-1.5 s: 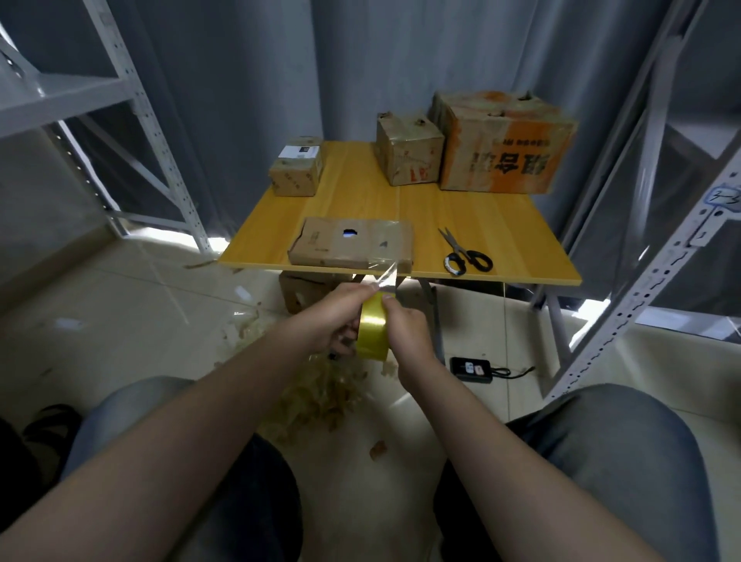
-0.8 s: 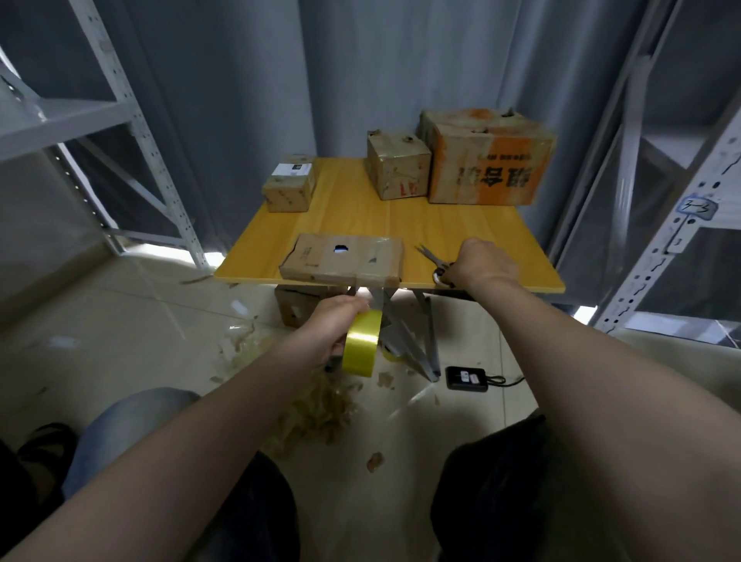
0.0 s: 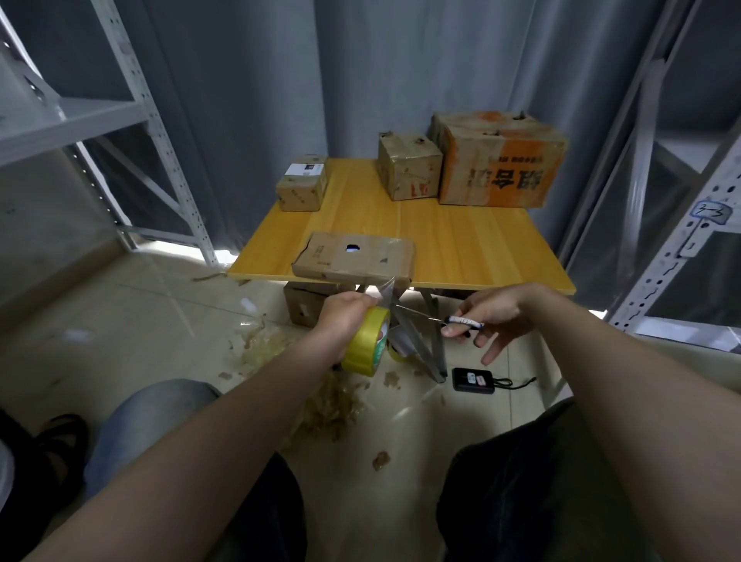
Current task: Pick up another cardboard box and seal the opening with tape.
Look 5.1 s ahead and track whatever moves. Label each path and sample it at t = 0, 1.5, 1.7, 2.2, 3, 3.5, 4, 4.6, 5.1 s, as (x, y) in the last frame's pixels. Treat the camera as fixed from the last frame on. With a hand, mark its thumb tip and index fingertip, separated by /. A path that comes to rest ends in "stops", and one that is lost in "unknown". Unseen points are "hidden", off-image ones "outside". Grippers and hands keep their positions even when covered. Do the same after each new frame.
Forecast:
yellow tape roll: (367, 341) (360, 364) (354, 380) (370, 316) (366, 257) (375, 258) (411, 217) (469, 224) (493, 218)
black-handled scissors: (448, 321) (414, 325) (416, 307) (462, 262) (465, 256) stops
flat cardboard box with a hole: (353, 257) (353, 257) (353, 257) (353, 257) (353, 257) (353, 257) (353, 257) (369, 252) (378, 216)
left hand: (376, 296)/(376, 300) (375, 324)/(372, 330) (374, 344)/(371, 352) (383, 275)/(393, 278) (369, 221)/(358, 197) (376, 223)/(371, 213) (415, 198)/(390, 183) (353, 291)/(380, 228) (407, 230)/(370, 194)
right hand: (446, 343)/(448, 343) (408, 342)/(434, 341) (404, 317)/(429, 317) (454, 270)/(477, 274) (377, 212)/(376, 213) (381, 210)/(379, 213) (417, 197)/(450, 171) (485, 225)/(477, 202) (437, 147)/(411, 187)

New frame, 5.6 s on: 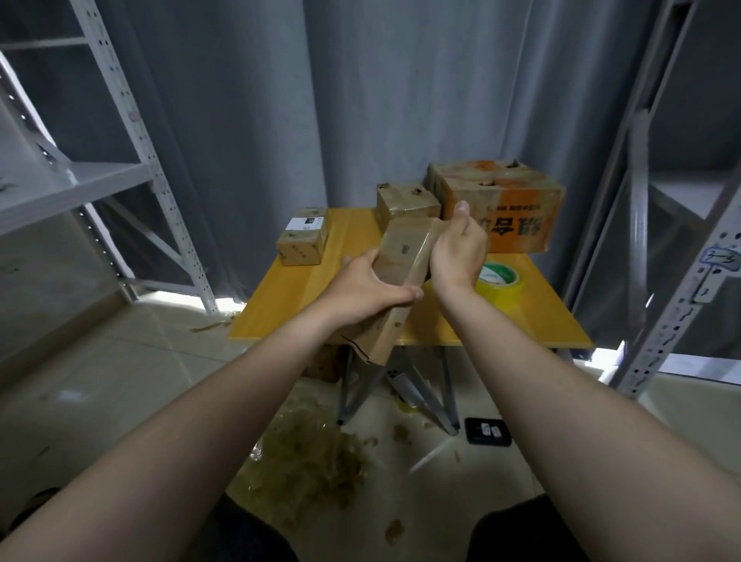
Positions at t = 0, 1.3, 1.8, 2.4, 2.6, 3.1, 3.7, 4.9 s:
flat cardboard box with a hole: (391, 287) (413, 273) (403, 274) (392, 266) (401, 270) (413, 267) (427, 275) (399, 269)
left hand: (422, 293)/(385, 254) (409, 268)/(410, 224) (382, 266)/(383, 234) (427, 269)/(359, 200) (433, 277)/(371, 207) (431, 274)/(390, 207) (414, 278)/(413, 240) (366, 251)/(347, 247)
right hand: (466, 206)/(439, 236) (456, 177)/(462, 194) (465, 175)/(456, 190) (412, 176)/(416, 200) (449, 159)/(425, 189) (452, 172)/(428, 212) (449, 162)/(449, 186) (447, 224)/(438, 243)

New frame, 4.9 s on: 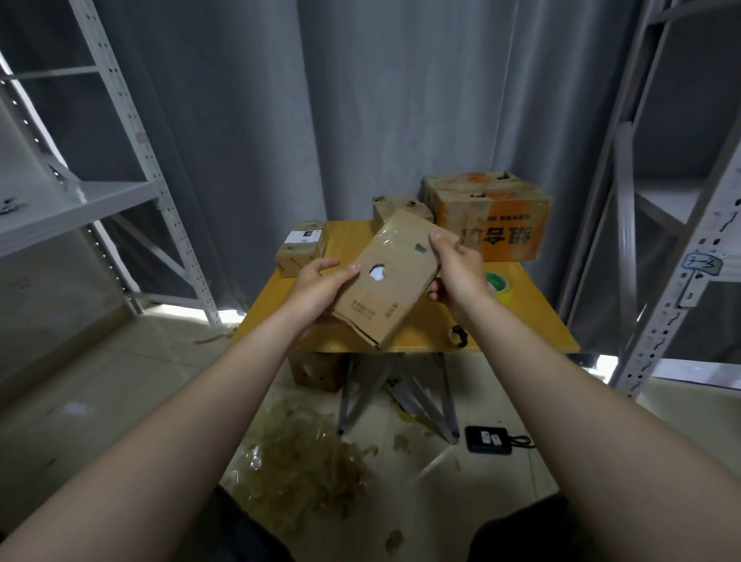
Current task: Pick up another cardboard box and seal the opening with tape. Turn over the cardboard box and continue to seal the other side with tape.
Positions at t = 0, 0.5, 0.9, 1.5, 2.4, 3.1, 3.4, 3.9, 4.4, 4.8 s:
yellow tape roll: (496, 287) (496, 287) (476, 283) (408, 245) (350, 310) (354, 419) (348, 396) (348, 386) stops
flat cardboard box with a hole: (390, 278) (369, 293) (365, 318) stops
left hand: (357, 262)/(341, 258) (332, 286)/(325, 286) (328, 308)/(315, 306) (387, 278)/(379, 256) (363, 287)/(357, 288) (372, 356)/(357, 373) (364, 339)/(364, 355) (361, 341)/(356, 358) (365, 347)/(361, 361) (365, 354)/(364, 363)
right hand: (434, 235)/(427, 253) (412, 289)/(407, 312) (463, 295)/(473, 283) (410, 247)/(442, 219) (370, 250)/(373, 252) (377, 246)/(376, 251) (365, 255)/(367, 257) (362, 278)/(367, 281) (364, 285)/(378, 264) (348, 297)/(357, 303)

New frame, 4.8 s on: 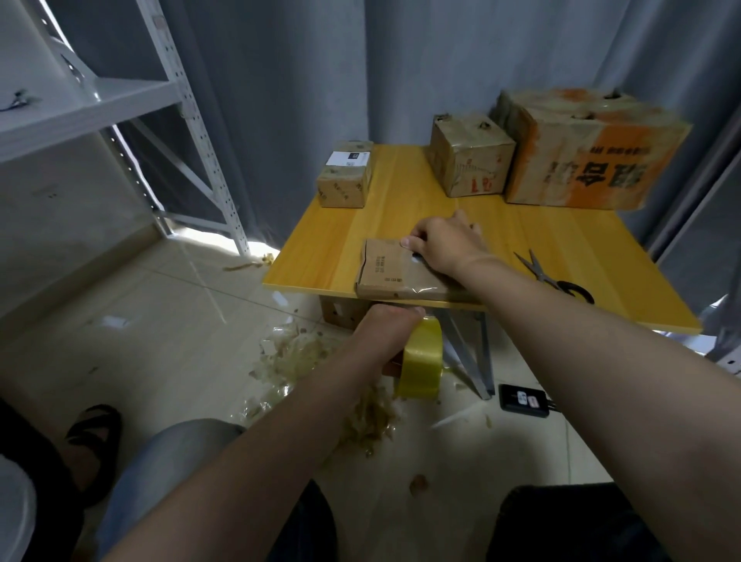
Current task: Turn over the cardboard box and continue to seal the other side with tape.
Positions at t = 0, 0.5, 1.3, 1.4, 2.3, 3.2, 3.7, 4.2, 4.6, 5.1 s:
yellow tape roll: (420, 358) (421, 354) (408, 356) (404, 354) (398, 369) (400, 368) (401, 369) (397, 369) stops
black-handled scissors: (551, 282) (551, 282) (518, 240) (489, 222) (378, 223) (479, 331) (487, 332) (470, 336) (450, 331) (449, 332)
left hand: (423, 309)/(419, 318) (422, 308)/(418, 308) (412, 304)/(415, 309) (405, 299)/(413, 305) (400, 323)/(405, 330) (404, 322)/(411, 333) (404, 321)/(411, 332) (399, 324)/(407, 333) stops
right hand: (402, 238)/(412, 246) (486, 234)/(493, 251) (507, 242)/(526, 264) (476, 210)/(479, 230) (375, 243)/(393, 229) (476, 349)/(496, 343) (485, 351)/(494, 344) (468, 351)/(478, 343) (448, 344)/(473, 327) (449, 341)/(477, 312)

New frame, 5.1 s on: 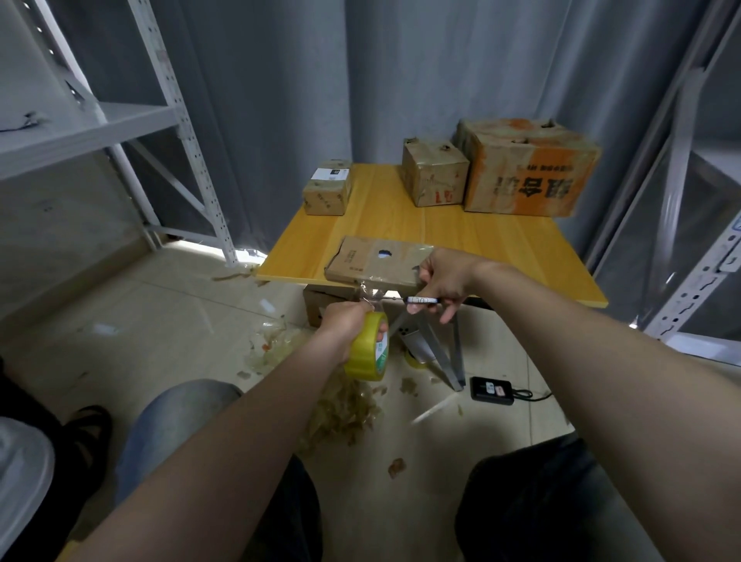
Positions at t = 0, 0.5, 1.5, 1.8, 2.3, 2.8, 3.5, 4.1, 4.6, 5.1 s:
yellow tape roll: (368, 345) (369, 361) (425, 273) (400, 260) (397, 257) (417, 216) (467, 215) (478, 238) (492, 239) (487, 237)
left hand: (370, 308)/(376, 317) (376, 325)/(380, 337) (422, 240)/(432, 232) (400, 223)/(400, 210) (390, 219)/(387, 201) (410, 187)/(389, 185) (406, 221)/(409, 214) (352, 298)/(376, 235) (373, 283)/(382, 253) (368, 286)/(373, 242)
right hand: (411, 313)/(432, 289) (410, 321)/(420, 312) (467, 208)/(466, 226) (406, 215)/(407, 218) (398, 208)/(400, 213) (418, 185)/(448, 163) (469, 207)/(481, 185) (492, 250)/(475, 231) (381, 293)/(380, 257) (467, 241)/(473, 221)

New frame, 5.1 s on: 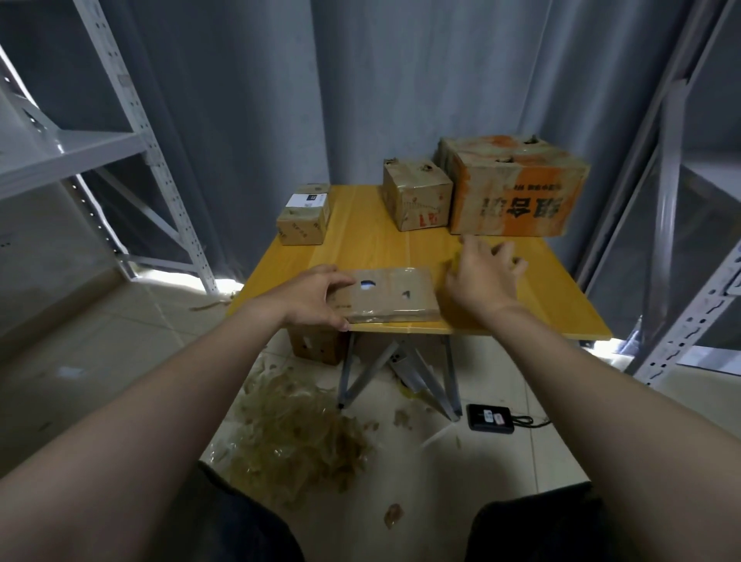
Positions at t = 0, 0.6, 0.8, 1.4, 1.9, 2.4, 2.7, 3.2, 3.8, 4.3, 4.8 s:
yellow tape roll: (477, 271) (368, 231) (360, 270) (351, 317) (354, 418) (368, 377) (368, 376) (366, 374) (378, 382) (374, 382) (370, 383)
left hand: (349, 328)/(353, 276) (374, 250)/(373, 230) (359, 283)/(366, 261) (355, 285)/(350, 301) (357, 355)/(343, 382) (372, 325)/(348, 346) (378, 326)/(354, 351) (379, 329)/(363, 352) (389, 355)/(368, 361) (326, 351)/(339, 278) (330, 331)/(326, 298)
right hand: (455, 272)/(460, 250) (381, 224)/(384, 192) (357, 251)/(357, 215) (353, 255)/(358, 258) (365, 237)/(368, 245) (365, 244)/(370, 249) (369, 257)/(374, 268) (351, 270)/(358, 274) (367, 342)/(392, 376) (370, 344)/(380, 355) (373, 347)/(376, 359)

